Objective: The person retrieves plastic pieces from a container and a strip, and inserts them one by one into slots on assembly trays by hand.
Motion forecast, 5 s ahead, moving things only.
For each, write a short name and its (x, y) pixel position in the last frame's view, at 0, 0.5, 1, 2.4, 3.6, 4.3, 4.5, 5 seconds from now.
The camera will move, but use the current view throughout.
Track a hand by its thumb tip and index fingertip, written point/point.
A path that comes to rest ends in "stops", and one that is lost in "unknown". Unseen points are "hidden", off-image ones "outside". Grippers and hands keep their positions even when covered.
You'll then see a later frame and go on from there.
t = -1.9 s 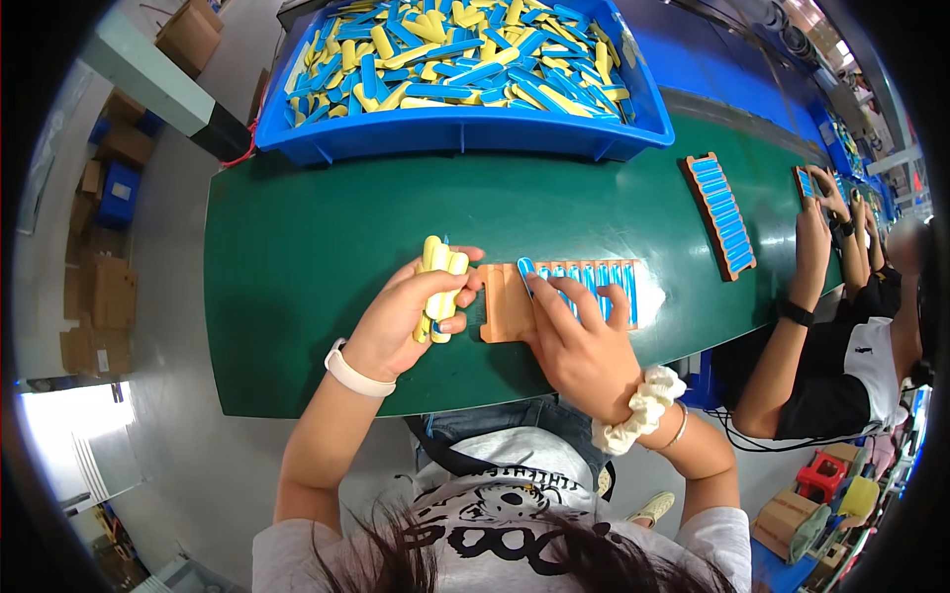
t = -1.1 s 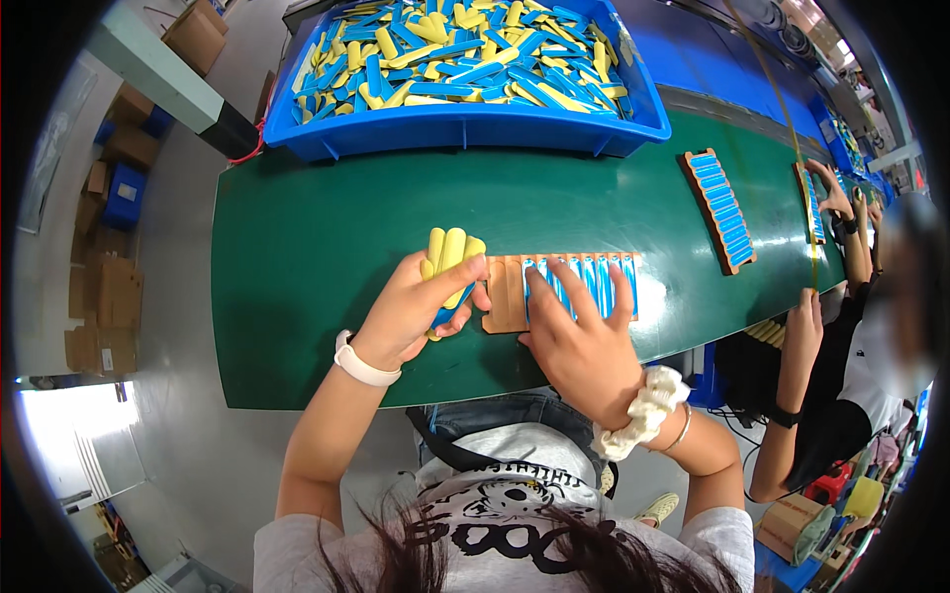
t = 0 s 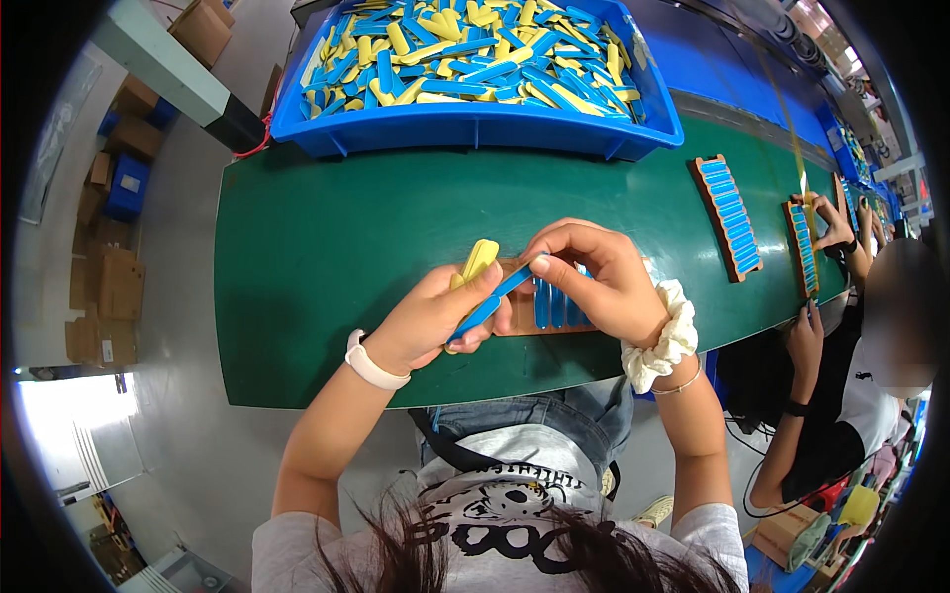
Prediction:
bunch of yellow and blue plastic pieces: (475, 276) (430, 254) (467, 266) hidden (418, 251) (412, 242) stops
orange slotted tray with blue pieces: (564, 301) (564, 301) (564, 301) (657, 254) (713, 250) stops
blue plastic piece: (497, 296) (527, 292) (698, 207) stops
blue plastic piece: hidden (457, 244) (502, 252) (694, 195) stops
left hand: (500, 267)/(518, 303) (465, 241)/(478, 264) (499, 263)/(504, 290) (426, 217)/(440, 242) (443, 234)/(450, 256) (441, 218)/(444, 235) (449, 222)/(452, 238) (438, 220)/(442, 237)
right hand: (537, 263)/(531, 261) (540, 260)/(545, 257) (522, 257)/(511, 222) (625, 275)/(657, 205) unknown

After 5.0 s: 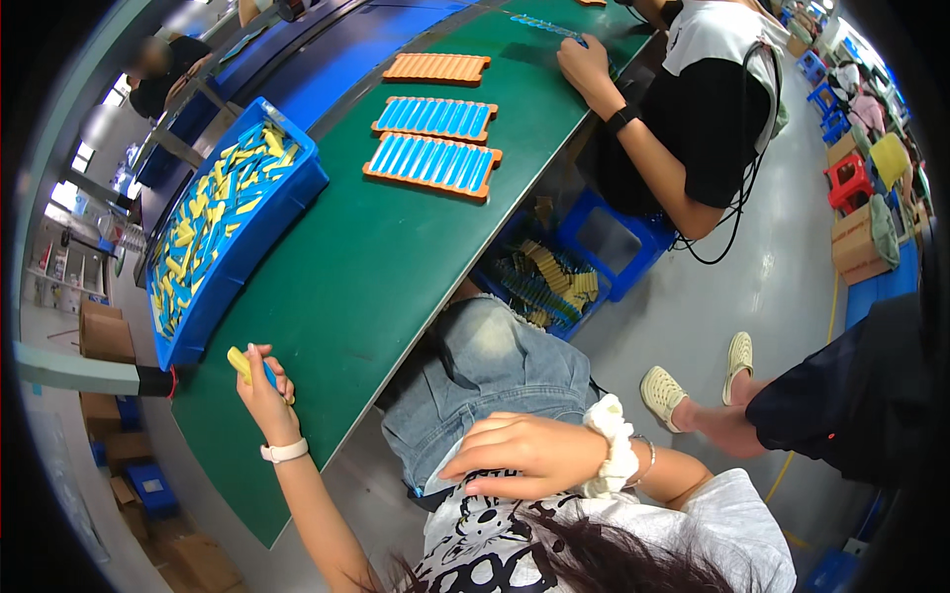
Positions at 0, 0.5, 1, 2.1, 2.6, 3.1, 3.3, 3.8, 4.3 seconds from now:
left hand: (248, 346)/(266, 352) (247, 351)/(264, 362) (248, 351)/(263, 362) (245, 355)/(260, 362) (245, 345)/(263, 356) (243, 358)/(265, 369) (231, 355)/(254, 365) (248, 358)/(268, 370) (243, 352)/(264, 365)
right hand: (477, 494)/(453, 477) (469, 456)/(456, 435) (476, 439)/(470, 418) (454, 419)/(454, 403) (434, 340)/(435, 344) (441, 340)/(437, 347) (430, 334)/(428, 342) (441, 338)/(435, 342) (513, 275)/(512, 270)

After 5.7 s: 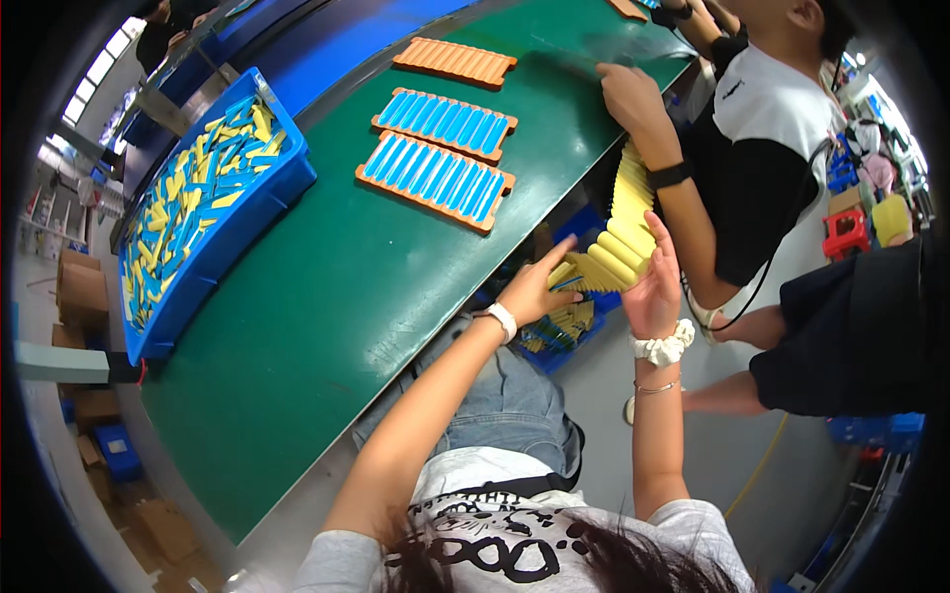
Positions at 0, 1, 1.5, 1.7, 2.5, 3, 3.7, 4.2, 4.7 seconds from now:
bunch of yellow and blue plastic pieces: (561, 274) (550, 356) (647, 401) (679, 404) (583, 340) (729, 453) (610, 307) (453, 363) (431, 367)
long taped strip of yellow and blue pieces: (620, 252) (692, 368) (648, 372) (570, 379) (681, 395) (651, 384) (633, 311) (547, 302) (562, 299)
blue plastic crate for strips: (564, 326) (564, 326) (564, 326) (564, 326) (564, 326) (564, 326) (564, 326) (564, 326) (561, 290)
left hand: (578, 298)/(571, 252) (551, 372)/(570, 332) (657, 439)/(647, 429) (691, 429)/(676, 420) (586, 360)/(587, 308) (722, 471)/(717, 451) (641, 315)/(634, 309) (485, 364)/(486, 359) (468, 365)/(468, 357)
right hand: (653, 254)/(647, 214) (700, 403)/(684, 374) (647, 362)/(650, 340) (610, 383)/(613, 357) (764, 480)/(786, 381) (694, 411)/(674, 354) (655, 301)/(662, 287) (556, 337)/(566, 318) (526, 354)/(535, 343)

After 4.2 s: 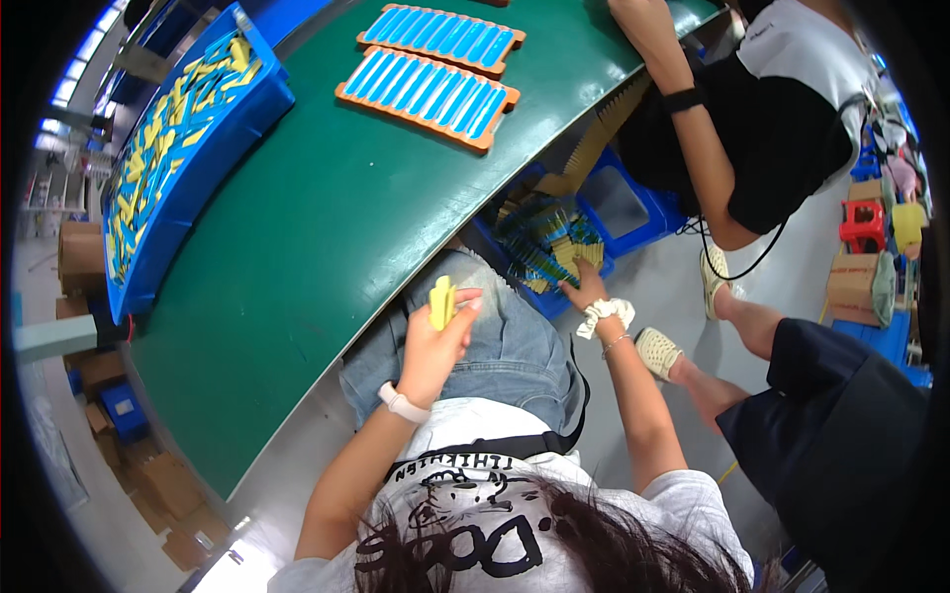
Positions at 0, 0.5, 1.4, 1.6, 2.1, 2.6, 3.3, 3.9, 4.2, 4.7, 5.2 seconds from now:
bunch of yellow and blue plastic pieces: (442, 302) (417, 307) (395, 306) (396, 301) (388, 310) (393, 307) hidden hidden hidden hidden (417, 396)
blue plastic crate for strips: (543, 248) (557, 233) (566, 244) (570, 246) (567, 244) (565, 245) (566, 243) (566, 245) (563, 242) (569, 242) (556, 239)
left hand: (477, 305)/(480, 300) (458, 306)/(459, 297) (428, 302)/(431, 295) (428, 293)/(431, 288) (416, 298)/(419, 292) (424, 293)/(426, 289) (423, 288)/(424, 285) (415, 291)/(418, 289) (412, 294)/(414, 290) (420, 289)/(422, 289) (438, 377)/(441, 365)
right hand: (562, 279)/(573, 259) (529, 295)/(539, 283) (510, 287)/(520, 282) (511, 286)/(523, 283) (506, 289)/(518, 288) (514, 297)/(523, 299) (507, 297)/(517, 294) (504, 302)/(516, 300) (503, 301)/(511, 304) (507, 302)/(515, 309) (499, 289)/(498, 283)

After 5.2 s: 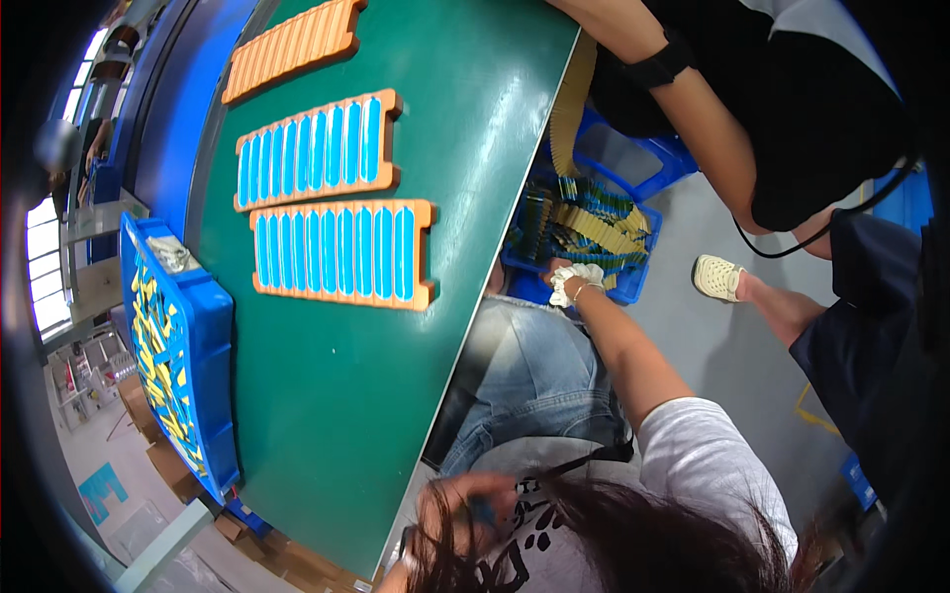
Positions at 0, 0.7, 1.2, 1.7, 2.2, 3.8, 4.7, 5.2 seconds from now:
bunch of yellow and blue plastic pieces: (482, 511) (517, 455) (554, 384) (559, 386) (556, 383) (551, 417) (584, 421) (524, 308)
blue plastic crate for strips: (585, 234) (636, 236) hidden hidden hidden hidden (629, 282) (611, 239)
left hand: (497, 488)/(497, 473) (471, 376)/(464, 376) (518, 351)/(505, 381) (520, 361)/(521, 362) (519, 360)/(522, 360) (524, 374)/(513, 360) (546, 366)/(538, 364) (522, 294)/(505, 291)
right hand: (547, 284)/(545, 276) (527, 255)/(529, 251) (433, 364)/(429, 357) (421, 376)/(417, 368) (414, 374)/(410, 364) (559, 288)/(555, 270) (629, 129)/(645, 140) (653, 291)/(653, 294)

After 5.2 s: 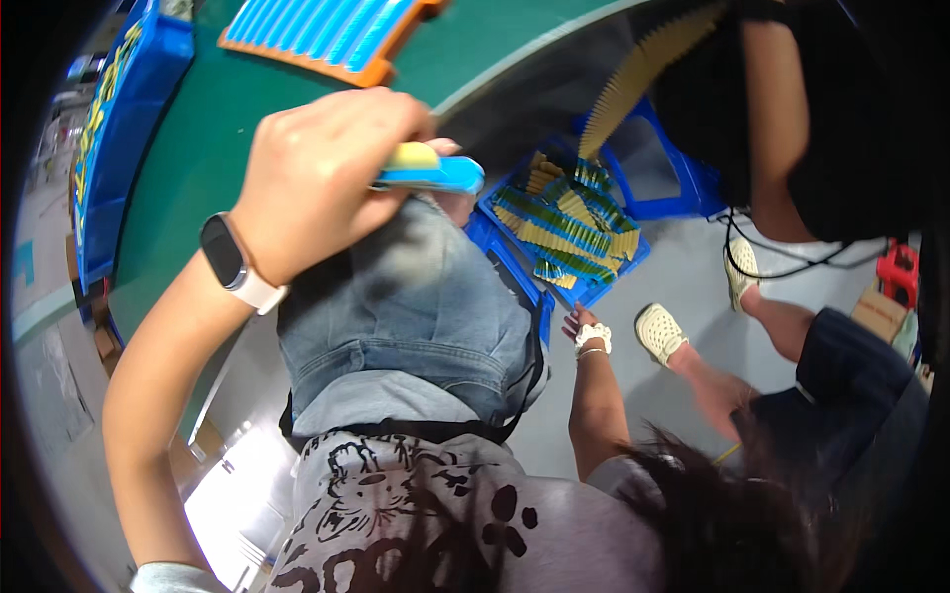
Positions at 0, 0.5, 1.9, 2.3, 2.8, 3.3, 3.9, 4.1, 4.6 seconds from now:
bunch of yellow and blue plastic pieces: (423, 169) (295, 111) (336, 160) (379, 193) (182, 266) (162, 243) (160, 258) (148, 270) (155, 230)
empty orange slotted tray: hidden outside outside outside outside outside outside (191, 175) (202, 229)
blue plastic crate for strips: (564, 230) (574, 232) (537, 215) (537, 215) (537, 215) (537, 215) (537, 215) (537, 215) hidden
left hand: (430, 156)/(411, 135) (333, 97)/(305, 81) (368, 140)/(347, 138) (379, 192)/(344, 189) (205, 275)/(199, 274) (157, 215)/(174, 194) (157, 251)/(176, 230) (143, 265)/(167, 244) (148, 238)/(168, 221)
right hand: (577, 301)/(576, 305) (570, 299)/(580, 305) (451, 241)/(466, 232) (496, 197)/(529, 153) (151, 274)/(143, 238) outside outside (309, 219)/(224, 117) (262, 253)/(218, 197)

